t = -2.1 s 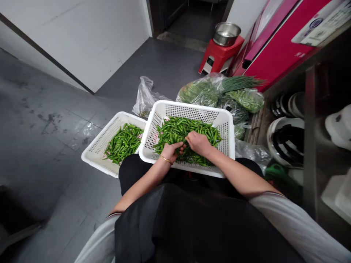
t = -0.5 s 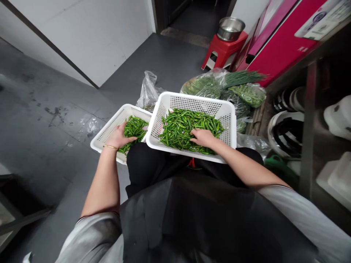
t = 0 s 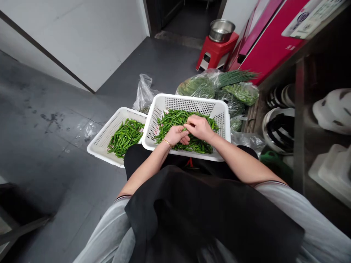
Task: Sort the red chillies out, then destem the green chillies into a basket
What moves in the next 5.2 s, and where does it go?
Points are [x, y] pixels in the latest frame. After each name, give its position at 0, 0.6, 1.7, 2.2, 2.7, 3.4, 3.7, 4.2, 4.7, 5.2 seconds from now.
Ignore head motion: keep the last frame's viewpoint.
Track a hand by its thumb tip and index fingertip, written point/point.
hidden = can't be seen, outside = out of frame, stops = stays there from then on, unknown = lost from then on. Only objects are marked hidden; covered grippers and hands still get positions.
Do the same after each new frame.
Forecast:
bunch of green chillies: [184, 130] [172, 131] [183, 131] [170, 136] [179, 135] [178, 137] [181, 140] [167, 135] [170, 136] [175, 140]
left hand: [194, 133]/[189, 135] [180, 128]/[178, 130] [195, 136]/[188, 136] [175, 135]/[175, 136] [191, 137]/[183, 138] [189, 139]/[180, 140] [189, 141]/[188, 140] [171, 135]/[173, 133] [178, 132]/[176, 134] [182, 133]/[178, 135]
right hand: [185, 124]/[188, 128] [184, 127]/[185, 130] [189, 124]/[192, 128] [193, 127]/[195, 128] [183, 129]/[186, 130] [188, 132]/[190, 132] [182, 131]/[186, 135] [192, 133]/[193, 132] [200, 133]/[204, 135] [184, 136]/[184, 136]

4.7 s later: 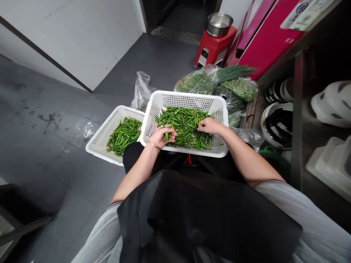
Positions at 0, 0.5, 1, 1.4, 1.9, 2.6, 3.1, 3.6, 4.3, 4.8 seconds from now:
bunch of green chillies: [167, 133] [172, 137] [169, 137] [167, 130] [170, 131] [173, 131] [170, 133] [178, 131] [167, 133] [167, 132]
left hand: [175, 129]/[173, 131] [179, 129]/[175, 132] [177, 132]/[174, 133] [173, 127]/[170, 127] [178, 126]/[170, 129] [182, 126]/[179, 127] [179, 126]/[176, 127] [188, 132]/[184, 129] [177, 130]/[174, 129] [178, 129]/[171, 127]
right hand: [197, 130]/[201, 131] [181, 133]/[181, 133] [181, 137]/[184, 147] [194, 129]/[194, 127] [197, 127]/[195, 127] [188, 125]/[190, 123] [193, 129]/[195, 130] [183, 126]/[185, 129] [188, 135]/[189, 135] [182, 132]/[183, 131]

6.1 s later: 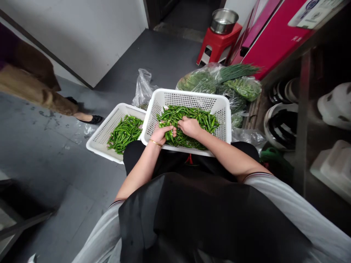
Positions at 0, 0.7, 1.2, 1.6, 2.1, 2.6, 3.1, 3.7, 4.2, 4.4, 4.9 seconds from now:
bunch of green chillies: [167, 131] [164, 132] [173, 134] [164, 133] [178, 135] [176, 137] [172, 130] hidden hidden hidden hidden
bunch of green chillies: hidden hidden hidden hidden hidden hidden hidden hidden [180, 128] [180, 127] [169, 129]
left hand: [176, 126]/[172, 125] [171, 128]/[170, 124] [181, 129]/[178, 124] [169, 128]/[167, 125] [188, 132]/[184, 129] [185, 135]/[181, 133] [182, 136]/[177, 128] [150, 123]/[146, 115] [182, 132]/[181, 128] [185, 128]/[183, 129] [175, 125]/[170, 130]
right hand: [177, 127]/[180, 126] [187, 135]/[186, 133] [178, 122]/[178, 123] [180, 135]/[181, 133] [184, 125]/[184, 126] [181, 127]/[183, 130] [181, 122]/[182, 135] [190, 130]/[189, 127] [186, 133]/[187, 130] [184, 126]/[187, 127] [196, 139]/[194, 138]

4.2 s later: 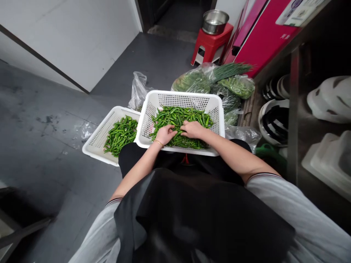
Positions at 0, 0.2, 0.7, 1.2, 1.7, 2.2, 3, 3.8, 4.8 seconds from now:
bunch of green chillies: [175, 129] [174, 129] [162, 131] [159, 128] [173, 130] [171, 143] [158, 133] [151, 128] [162, 123]
left hand: [176, 133]/[176, 130] [179, 129]/[177, 131] [168, 127]/[163, 132] [164, 120]/[162, 131] [179, 128]/[178, 132] [179, 140]/[178, 144] [165, 130]/[163, 132] [163, 125]/[159, 128] [174, 127]/[168, 127]
right hand: [181, 134]/[182, 131] [178, 127]/[182, 128] [192, 140]/[190, 139] [191, 135]/[191, 134] [178, 131]/[181, 133] [182, 118]/[182, 127] [172, 129]/[177, 129] [167, 126]/[168, 127] [169, 123]/[172, 125]

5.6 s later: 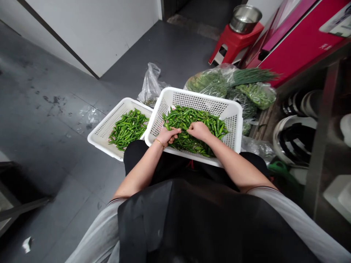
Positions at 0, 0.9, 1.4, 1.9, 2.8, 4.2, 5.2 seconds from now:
bunch of green chillies: [171, 131] [158, 132] [170, 126] [163, 130] [167, 134] [180, 134] [173, 133]
left hand: [183, 129]/[178, 133] [167, 130]/[166, 128] [183, 123]/[176, 126] [167, 125]/[167, 123] [174, 132]/[174, 128] [192, 139]/[188, 135] [185, 137]/[182, 133]
right hand: [187, 132]/[189, 133] [180, 129]/[184, 130] [181, 130]/[184, 138] [179, 140]/[181, 138] [181, 139]/[184, 135] [189, 130]/[190, 134] [191, 150]/[195, 148]

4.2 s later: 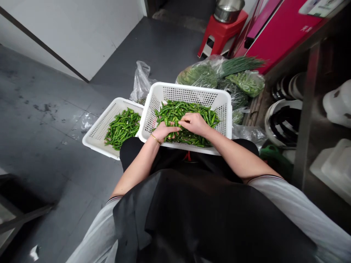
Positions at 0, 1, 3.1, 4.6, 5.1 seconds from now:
left hand: [182, 130]/[179, 127] [177, 129]/[174, 125] [164, 116]/[162, 112] [176, 123]/[175, 126] [181, 129]/[179, 130]
right hand: [180, 121]/[182, 126] [185, 142]/[190, 140] [183, 121]/[184, 122] [184, 135]/[190, 136] [177, 124]/[184, 131]

